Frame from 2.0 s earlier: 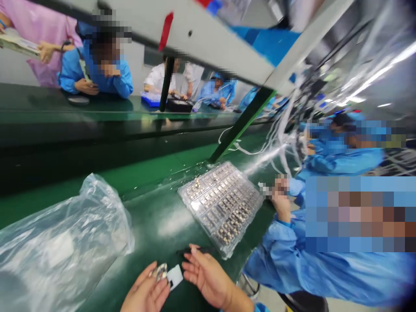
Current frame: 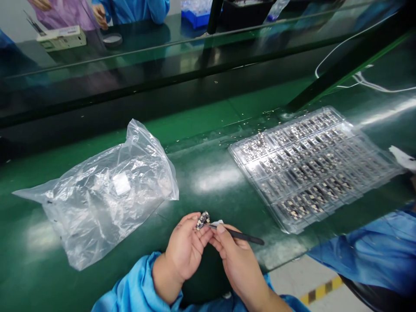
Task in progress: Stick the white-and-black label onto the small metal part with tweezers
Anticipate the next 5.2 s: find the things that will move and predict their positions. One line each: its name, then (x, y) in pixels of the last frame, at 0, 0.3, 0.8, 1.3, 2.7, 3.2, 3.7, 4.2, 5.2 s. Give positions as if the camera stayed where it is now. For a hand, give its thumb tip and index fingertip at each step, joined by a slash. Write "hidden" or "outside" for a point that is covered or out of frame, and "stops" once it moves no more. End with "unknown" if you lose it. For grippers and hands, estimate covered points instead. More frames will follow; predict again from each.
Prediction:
black tweezers: (237, 234) (236, 234) (235, 234) (234, 236) (235, 245) (236, 244) (238, 244) (237, 245) (234, 246)
left hand: (198, 217)/(198, 215) (197, 217)/(198, 215) (197, 217)/(198, 216) (196, 216)/(198, 215) (199, 216)/(199, 216) (202, 222)/(199, 215) (207, 225)/(202, 216) (201, 227)/(198, 216) (201, 224)/(197, 217)
right hand: (219, 225)/(213, 225) (219, 226)/(212, 225) (217, 227)/(211, 226) (215, 229)/(210, 227) (214, 234)/(210, 228) (217, 230)/(211, 228) (218, 229)/(210, 228) (215, 232)/(208, 229) (214, 233)/(207, 229)

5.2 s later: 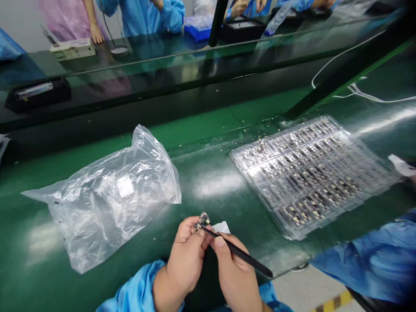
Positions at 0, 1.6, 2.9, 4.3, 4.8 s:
black tweezers: (237, 251) hidden (240, 259) hidden hidden
left hand: (204, 228)/(200, 221) (207, 232)/(205, 223) (207, 230)/(204, 222) (208, 232)/(207, 227) (208, 232)/(207, 228)

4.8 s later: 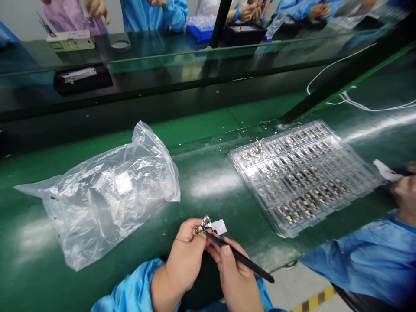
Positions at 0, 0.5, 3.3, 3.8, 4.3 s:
small metal part: (203, 225) (209, 228) hidden hidden (258, 231)
black tweezers: hidden (256, 253) (301, 231) (280, 231) (274, 244)

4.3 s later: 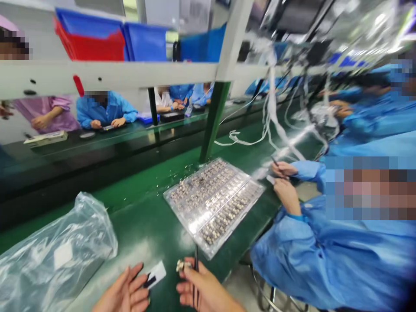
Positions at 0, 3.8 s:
black tweezers: (196, 276) (164, 307)
right hand: (185, 269)/(182, 266) (173, 276)/(172, 272)

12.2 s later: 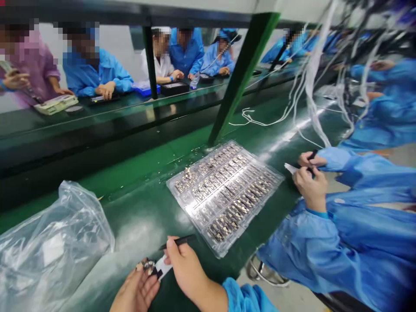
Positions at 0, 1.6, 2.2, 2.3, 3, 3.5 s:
black tweezers: (177, 242) (184, 266) stops
right hand: (168, 238)/(161, 245) (169, 269)/(170, 265) (169, 268)/(171, 265) (170, 268)/(171, 265) stops

